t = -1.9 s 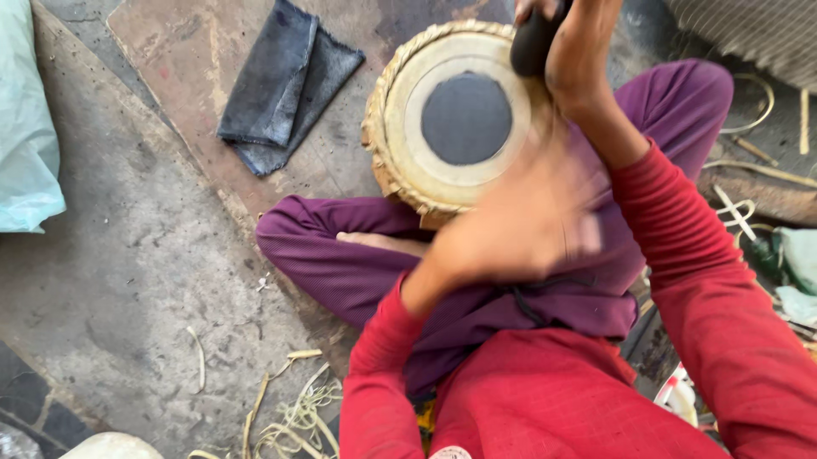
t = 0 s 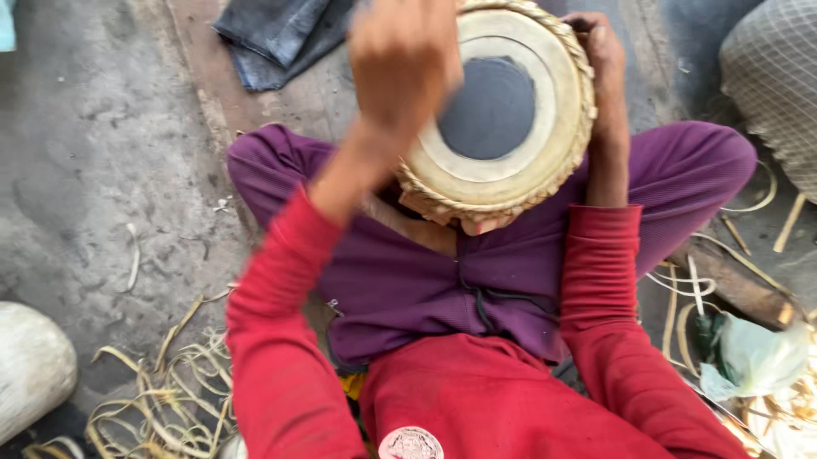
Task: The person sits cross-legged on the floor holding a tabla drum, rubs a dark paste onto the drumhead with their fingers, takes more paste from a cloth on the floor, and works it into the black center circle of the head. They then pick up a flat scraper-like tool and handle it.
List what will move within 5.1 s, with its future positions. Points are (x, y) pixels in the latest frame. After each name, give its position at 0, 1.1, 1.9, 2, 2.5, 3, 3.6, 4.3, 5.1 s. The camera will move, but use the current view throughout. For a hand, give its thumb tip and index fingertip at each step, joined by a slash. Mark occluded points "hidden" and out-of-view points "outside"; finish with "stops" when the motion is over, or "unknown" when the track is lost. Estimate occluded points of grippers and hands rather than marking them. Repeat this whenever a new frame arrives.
stained blue-grey cloth: (281, 32) (281, 32) (313, 15) (321, 18) outside (302, 4) (282, 26) (276, 14) outside
left hand: (439, 14)/(438, 5) (489, 285)/(478, 289) (322, 31)/(303, 17) outside outside (277, 44)/(246, 39) (280, 31)/(246, 16) (303, 37)/(270, 24) (302, 31)/(271, 18)
right hand: (591, 26)/(564, 17) (498, 245)/(556, 145) (506, 214)/(526, 167) (509, 208)/(523, 157) (404, 45)/(375, 3) unknown

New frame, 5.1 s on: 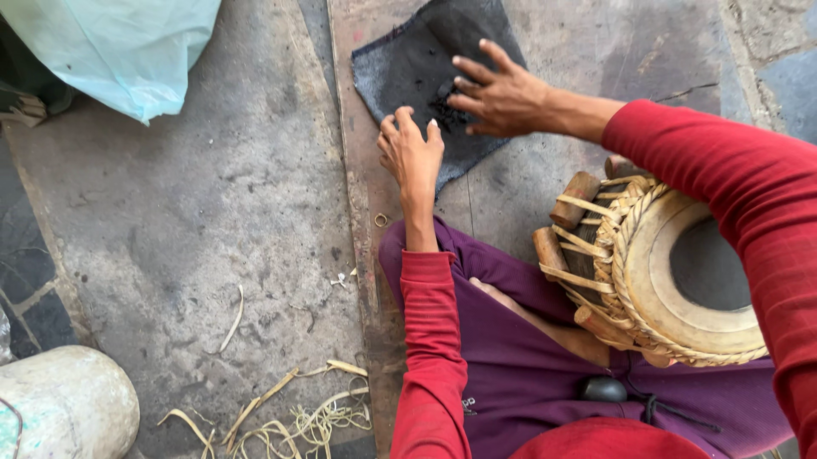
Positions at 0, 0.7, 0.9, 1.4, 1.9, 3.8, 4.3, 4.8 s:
stained blue-grey cloth: (437, 87) (439, 81) (438, 79) (439, 89) (437, 96) (444, 107) (449, 123) (443, 114)
right hand: (460, 136)/(437, 94) (470, 148)/(464, 109) (468, 117)/(457, 92) (476, 93)/(442, 75) (473, 119)/(450, 102) (470, 106)/(450, 91) (434, 90)/(406, 71) (465, 109)/(431, 82)

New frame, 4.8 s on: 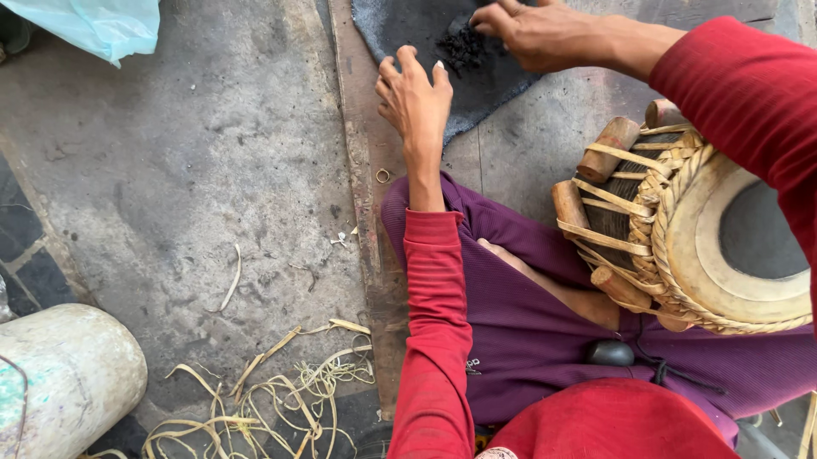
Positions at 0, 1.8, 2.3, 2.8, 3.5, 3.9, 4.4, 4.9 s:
tabla drum: (706, 226) (706, 226) (706, 226) (706, 226) (774, 224) (772, 224) (762, 225) (763, 220)
left hand: (440, 66)/(410, 51) (510, 80)/(504, 57) (471, 40)/(467, 33) (469, 28)/(464, 21) (686, 118)/(697, 82) (685, 117)/(700, 88) (677, 112)/(688, 91) (674, 110)/(683, 80)

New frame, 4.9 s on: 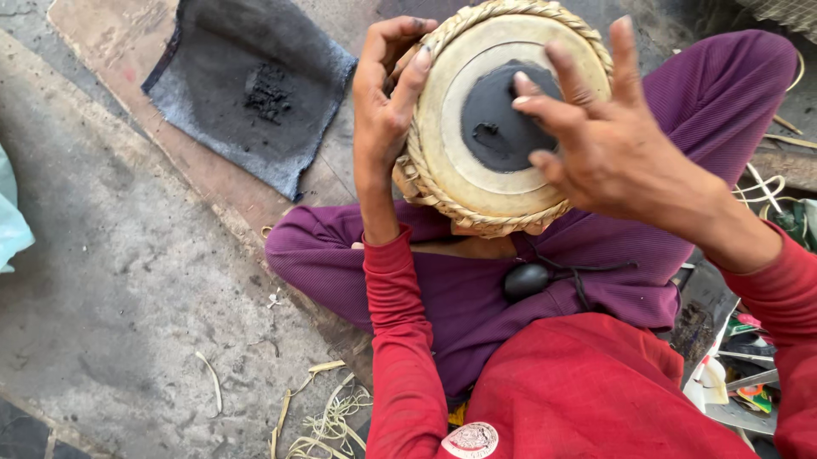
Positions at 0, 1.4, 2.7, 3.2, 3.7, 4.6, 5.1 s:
left hand: (422, 56)/(416, 27) (414, 59)/(409, 30) (425, 65)/(414, 27) (432, 74)/(423, 40) (420, 73)/(412, 58) (413, 73)/(405, 55) (409, 76)/(401, 59)
right hand: (545, 145)/(529, 103) (571, 131)/(543, 93) (568, 142)/(543, 115) (546, 139)/(516, 111) (545, 139)/(516, 111) (545, 160)/(529, 126) (521, 178)/(503, 153)

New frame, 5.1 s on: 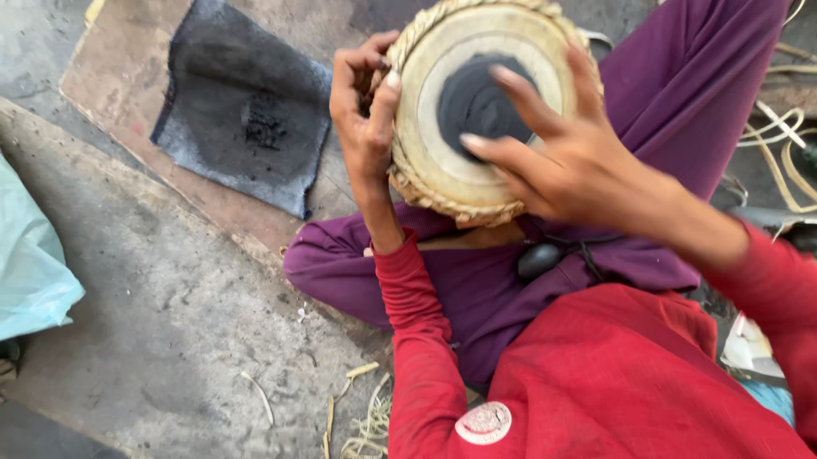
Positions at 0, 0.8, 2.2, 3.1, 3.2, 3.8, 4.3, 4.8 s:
left hand: (389, 81)/(379, 67) (393, 82)/(382, 68) (394, 78)/(382, 63) (396, 82)/(384, 69) (396, 80)/(385, 67) (398, 77)/(386, 71) (398, 81)/(385, 77) (397, 85)/(387, 82)
right hand: (513, 160)/(491, 139) (518, 154)/(491, 133) (520, 151)/(502, 132) (528, 134)/(503, 111) (516, 144)/(490, 131) (521, 153)/(488, 141) (523, 158)/(496, 144) (524, 144)/(497, 126)

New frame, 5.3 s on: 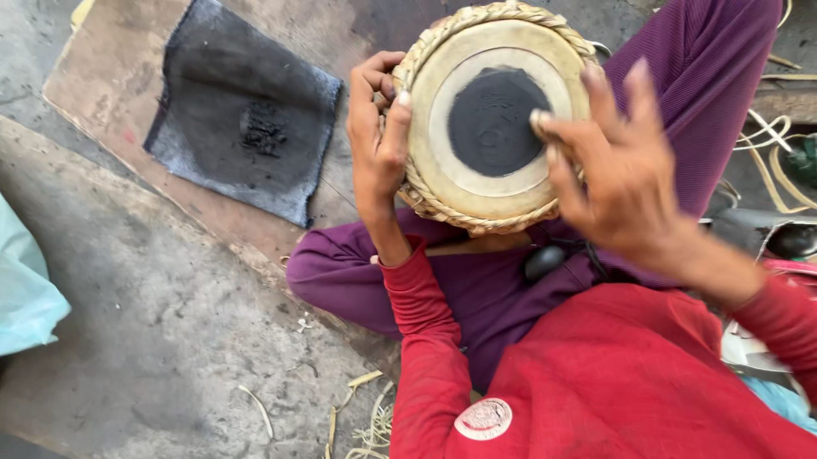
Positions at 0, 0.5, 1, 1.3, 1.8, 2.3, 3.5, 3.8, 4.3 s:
left hand: (404, 100)/(397, 78) (403, 94)/(370, 48) (430, 90)/(396, 51) (435, 103)/(401, 63) (439, 104)/(405, 72) (436, 102)/(400, 68) (427, 106)/(392, 69) (424, 113)/(386, 75) (424, 114)/(387, 79)
right hand: (548, 142)/(545, 111) (540, 144)/(505, 141) (549, 143)/(517, 144) (560, 123)/(515, 113) (546, 151)/(514, 157) (542, 169)/(501, 166) (541, 141)/(519, 124) (509, 138)/(478, 134) (520, 161)/(494, 149)

